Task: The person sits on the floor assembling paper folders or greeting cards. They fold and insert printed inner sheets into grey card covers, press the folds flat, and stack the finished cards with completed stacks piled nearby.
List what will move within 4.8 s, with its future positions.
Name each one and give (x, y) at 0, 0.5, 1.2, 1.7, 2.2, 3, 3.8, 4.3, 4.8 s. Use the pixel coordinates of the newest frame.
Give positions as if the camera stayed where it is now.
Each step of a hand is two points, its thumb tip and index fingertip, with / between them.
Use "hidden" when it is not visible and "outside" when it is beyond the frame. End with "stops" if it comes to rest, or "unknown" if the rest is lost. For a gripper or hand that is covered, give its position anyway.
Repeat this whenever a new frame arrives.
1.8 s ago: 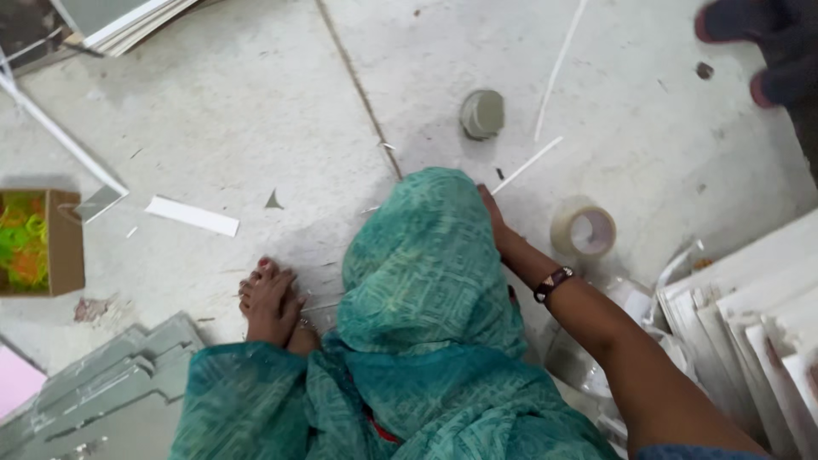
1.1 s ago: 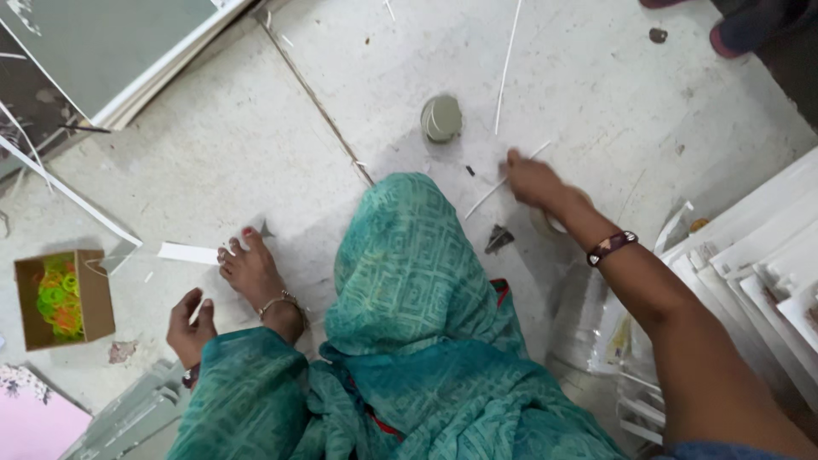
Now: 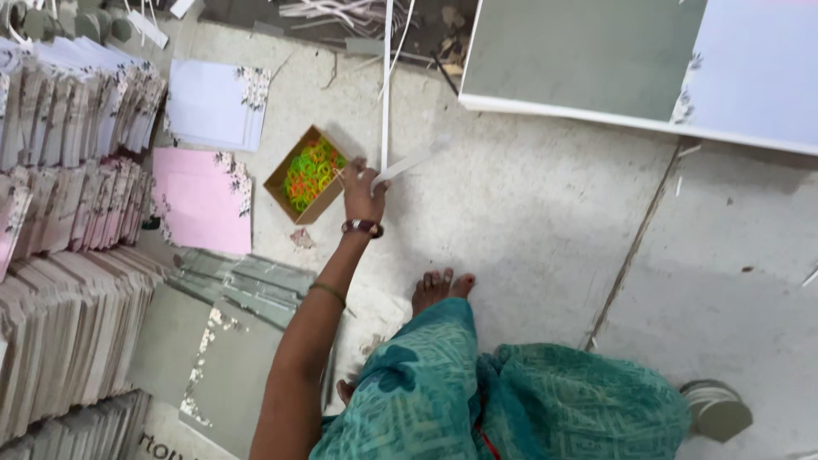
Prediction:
batch of printed grey, pink and blue sheets: (665, 64) (665, 64) (665, 64) (665, 64) (665, 64) (666, 2) (659, 4) outside (556, 155)
short wide white paper strip: (409, 161) outside (366, 76) outside hidden hidden hidden hidden hidden
long white paper strip: (386, 89) outside (320, 2) hidden hidden hidden hidden hidden hidden
left hand: (390, 179)/(380, 172) outside (392, 99)/(396, 97) (358, 127)/(338, 99) (403, 139)/(403, 126) (475, 116)/(459, 92) (466, 115)/(457, 98) (455, 65)/(451, 71) (397, 207)/(397, 188)

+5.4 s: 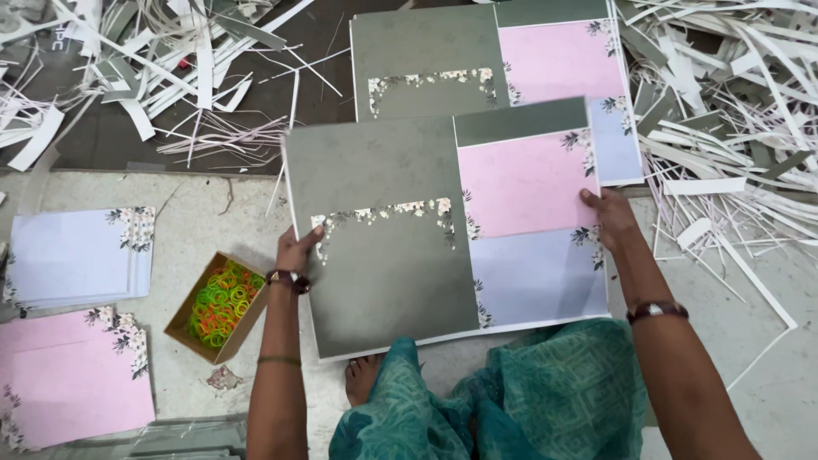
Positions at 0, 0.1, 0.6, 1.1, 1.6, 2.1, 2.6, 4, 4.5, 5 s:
batch of printed grey, pink and blue sheets: (450, 230) (449, 227) (474, 238) (476, 245) (413, 303) (419, 294) (438, 290) (427, 305) stops
left hand: (325, 224)/(322, 216) (314, 234)/(309, 222) (285, 277)/(273, 254) (284, 267)/(270, 244) (288, 262)/(275, 261) (356, 223)/(336, 207) (520, 208)/(514, 185) (510, 219)/(517, 208) (484, 223)/(485, 189) (485, 208)/(479, 191)
right hand: (577, 187)/(573, 183) (596, 191)/(593, 186) (649, 236)/(651, 217) (636, 240)/(647, 209) (537, 225)/(534, 228) (530, 243)/(525, 237) (541, 221)/(526, 221) (534, 233)/(527, 208) (535, 216)/(532, 204) (519, 195)/(523, 189)

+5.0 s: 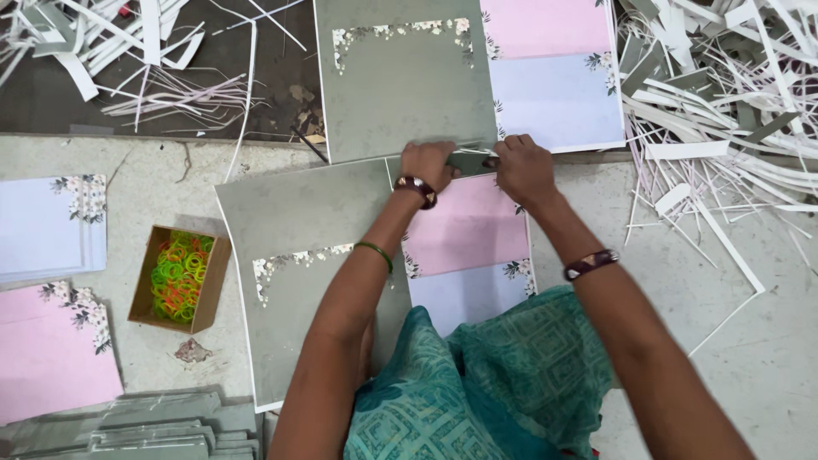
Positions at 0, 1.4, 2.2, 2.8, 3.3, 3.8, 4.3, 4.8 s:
bunch of round grey tags: hidden (469, 234) (427, 267) (418, 283) (533, 305) (598, 373) (590, 370) (595, 359)
small bunch of round grey tags: hidden (409, 195) (420, 271) (418, 291) hidden hidden hidden hidden
left hand: (459, 170)/(453, 152) (408, 194)/(411, 177) (418, 262)/(422, 246) (410, 287)/(409, 256) (388, 295)/(377, 262) (388, 296)/(387, 265) (388, 298)/(385, 268) (358, 326)/(348, 307)
right hand: (493, 155)/(497, 149) (469, 230)/(457, 223) (427, 270)/(441, 248) (421, 290)/(428, 258) (524, 318)/(550, 293) (592, 379)/(617, 369) (579, 356)/(596, 370) (572, 350)/(604, 359)

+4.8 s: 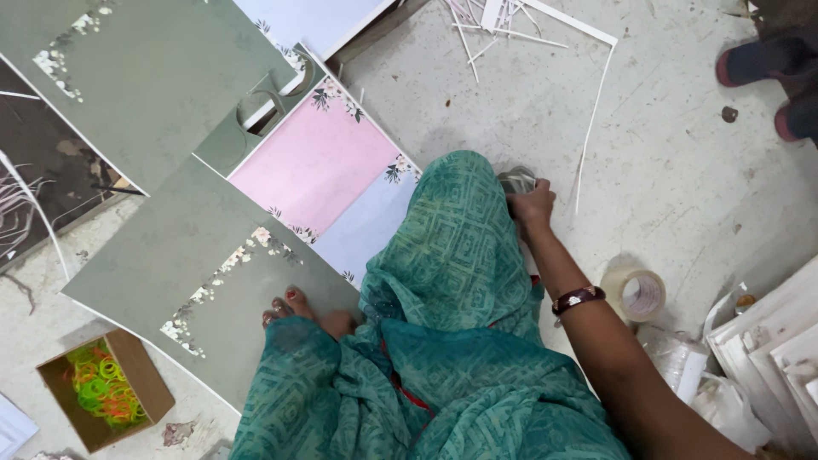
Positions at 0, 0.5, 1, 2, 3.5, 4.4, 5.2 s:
batch of printed grey, pink and blue sheets: (258, 227) (258, 227) (258, 227) (258, 227) (276, 224) (272, 217) (268, 227)
tall stack of round grey tags: (516, 184) (544, 102) stops
bunch of round grey tags: (520, 187) (548, 99) (554, 106) hidden hidden hidden hidden
left hand: (319, 297)/(302, 287) (304, 285)/(282, 279) (328, 304)/(323, 295) (289, 288)/(284, 279) (217, 140)/(210, 149) (225, 127)/(217, 139) (232, 159)/(216, 168)
right hand: (497, 192)/(529, 181) (530, 95)/(537, 86) (551, 122)/(571, 110) (527, 70)/(523, 46) (242, 139)/(236, 129) (246, 133)/(239, 125) (258, 156)/(256, 141)

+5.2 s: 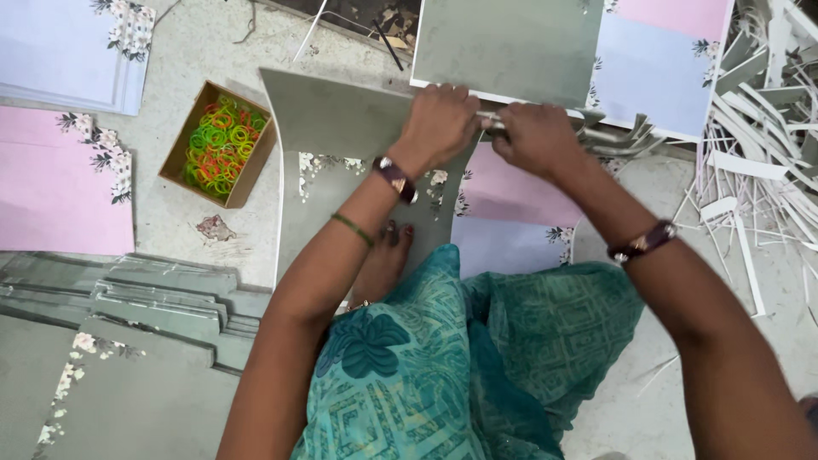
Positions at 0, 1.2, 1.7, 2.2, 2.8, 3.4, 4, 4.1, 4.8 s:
bunch of round grey tags: (492, 123) (653, 105) (463, 203) (460, 207) (458, 211) (451, 230) (446, 235) (446, 236) (442, 228)
left hand: (486, 124)/(466, 117) (477, 94)/(472, 66) (443, 208)/(460, 188) (442, 214)/(457, 196) (441, 212)/(454, 201) (444, 233)/(450, 212) (440, 242)/(443, 223) (440, 243)/(444, 225) (440, 232)/(440, 213)
right hand: (498, 139)/(509, 130) (681, 95)/(654, 81) (457, 211)/(458, 196) (463, 215)/(467, 194) (473, 209)/(474, 208) (470, 211)/(467, 215) (469, 215)/(461, 221) (463, 218)/(460, 220) (473, 80)/(475, 55)

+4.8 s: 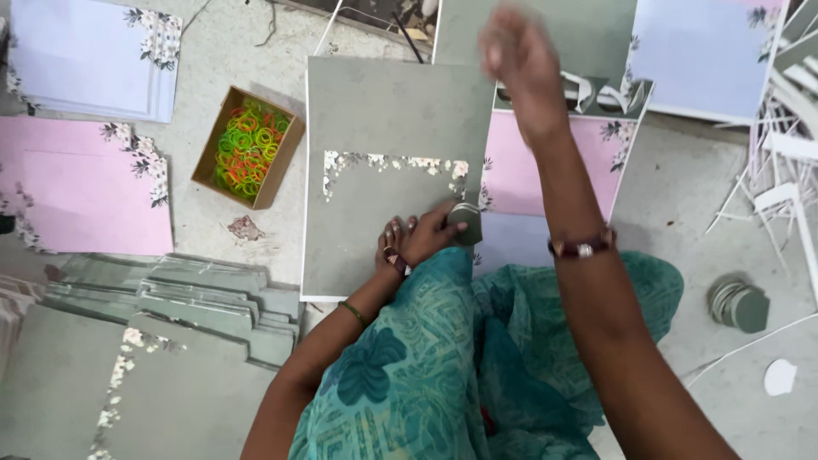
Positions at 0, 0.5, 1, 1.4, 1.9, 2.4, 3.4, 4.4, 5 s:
batch of printed grey, pink and blue sheets: (470, 179) (470, 179) (470, 179) (470, 179) (466, 185) (469, 188) (497, 203) (490, 208) (482, 227)
bunch of round grey tags: (465, 222) (525, 216) (765, 331) (760, 320) stops
left hand: (465, 226)/(464, 206) (446, 234)/(450, 209) (436, 243)/(443, 227) (445, 239)/(453, 224) (456, 239)/(462, 226) (455, 244)/(463, 231) (533, 153)/(520, 108) (521, 156)/(531, 101) (516, 185)/(516, 141)
right hand: (493, 69)/(495, 42) (529, 224)/(537, 211) (756, 324)/(773, 317) (758, 292)/(792, 289) (612, 119)/(606, 128) (611, 106)/(603, 123) (653, 167)/(637, 163) (635, 190)/(639, 211) (630, 243)/(628, 250)

